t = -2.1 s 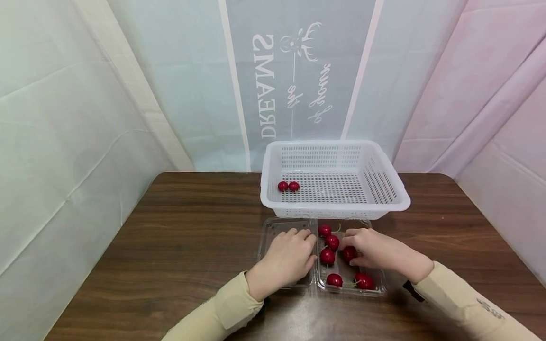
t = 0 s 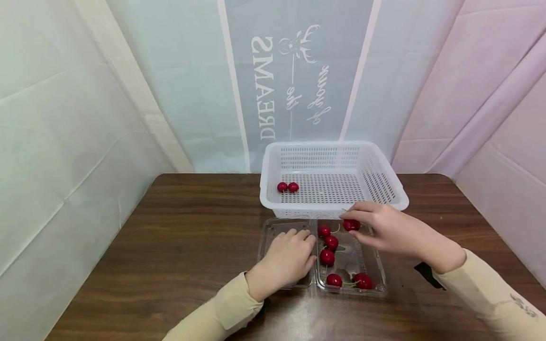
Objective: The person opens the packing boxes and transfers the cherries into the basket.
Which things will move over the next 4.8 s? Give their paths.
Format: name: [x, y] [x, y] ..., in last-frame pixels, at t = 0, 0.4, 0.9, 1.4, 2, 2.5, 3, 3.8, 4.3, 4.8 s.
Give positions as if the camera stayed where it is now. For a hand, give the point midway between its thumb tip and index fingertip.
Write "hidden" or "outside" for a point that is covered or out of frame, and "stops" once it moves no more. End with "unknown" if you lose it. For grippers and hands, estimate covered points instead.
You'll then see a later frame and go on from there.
red cherry: [352, 224] [350, 215] [349, 203] [347, 195] [344, 188] [339, 182] [334, 175] [323, 171] [314, 170] [308, 170]
right hand: [353, 226] [351, 218] [352, 208] [350, 201] [345, 193] [341, 187] [336, 179] [325, 175] [317, 175] [311, 175]

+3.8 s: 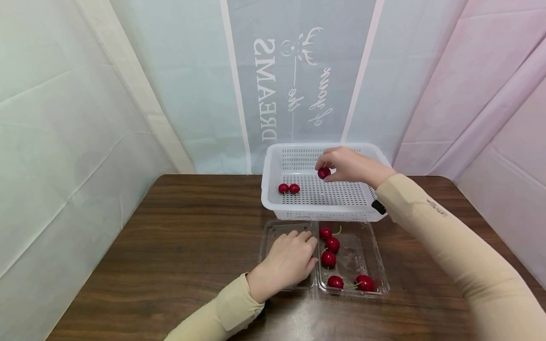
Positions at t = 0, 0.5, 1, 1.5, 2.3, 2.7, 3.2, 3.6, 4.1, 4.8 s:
red cherry: [324, 172] [315, 172] [309, 172] [308, 172] [306, 176] [306, 181] [307, 184] stops
right hand: [326, 177] [318, 177] [312, 176] [311, 175] [310, 180] [310, 184] [310, 187] stops

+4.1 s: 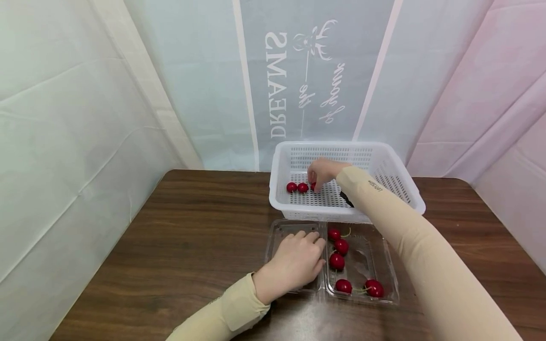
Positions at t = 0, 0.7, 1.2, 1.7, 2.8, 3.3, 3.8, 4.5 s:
right hand: [318, 189] [317, 189] [316, 189] [316, 189] [328, 173] [340, 171] [352, 177] [359, 197]

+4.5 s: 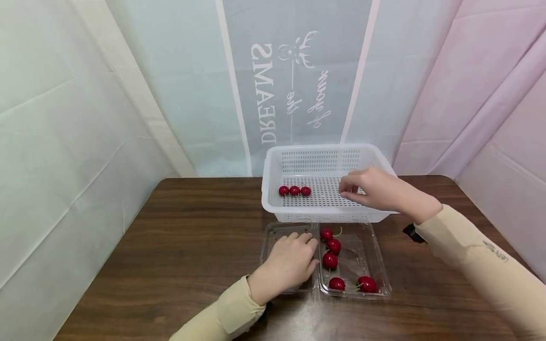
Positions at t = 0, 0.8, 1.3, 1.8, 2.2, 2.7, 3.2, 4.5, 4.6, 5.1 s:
red cherry: [367, 284] [367, 284] [367, 284] [367, 284] [367, 284] [362, 282] [352, 274] [346, 269] [347, 270] [349, 276]
right hand: [348, 197] [352, 228] [354, 243] [363, 265] [366, 276] [364, 286] [358, 279] [354, 274] [354, 277] [355, 280]

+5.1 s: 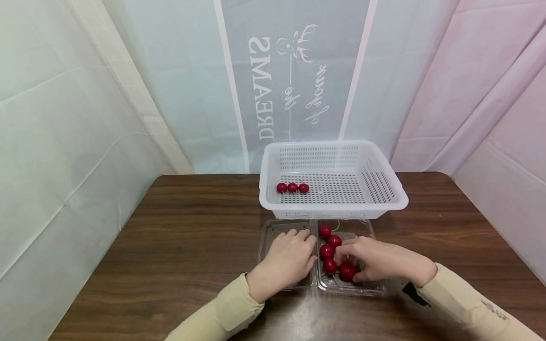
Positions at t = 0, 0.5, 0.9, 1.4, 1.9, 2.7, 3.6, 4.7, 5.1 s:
red cherry: [347, 272] [347, 273] [348, 273] [350, 268] [351, 262] [353, 255] [355, 241] [346, 216] [341, 207]
right hand: [354, 276] [353, 280] [352, 277] [352, 273] [351, 267] [353, 261] [356, 247] [348, 221] [345, 213]

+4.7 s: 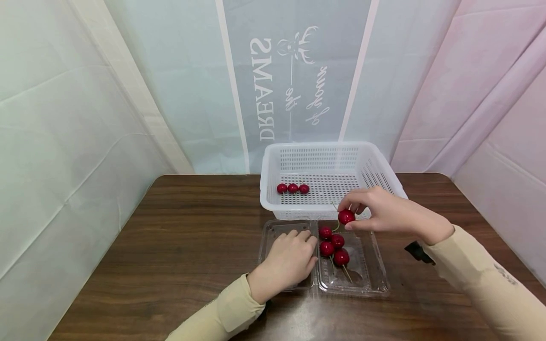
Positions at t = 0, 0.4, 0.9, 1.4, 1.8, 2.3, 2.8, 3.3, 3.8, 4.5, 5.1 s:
red cherry: [346, 217] [342, 208] [340, 197] [334, 188] [328, 182] [325, 178] [323, 176] [319, 177] [318, 181] [316, 184] [314, 186]
right hand: [349, 222] [346, 214] [344, 203] [339, 193] [332, 187] [328, 183] [328, 179] [324, 180] [322, 183] [321, 186] [319, 187]

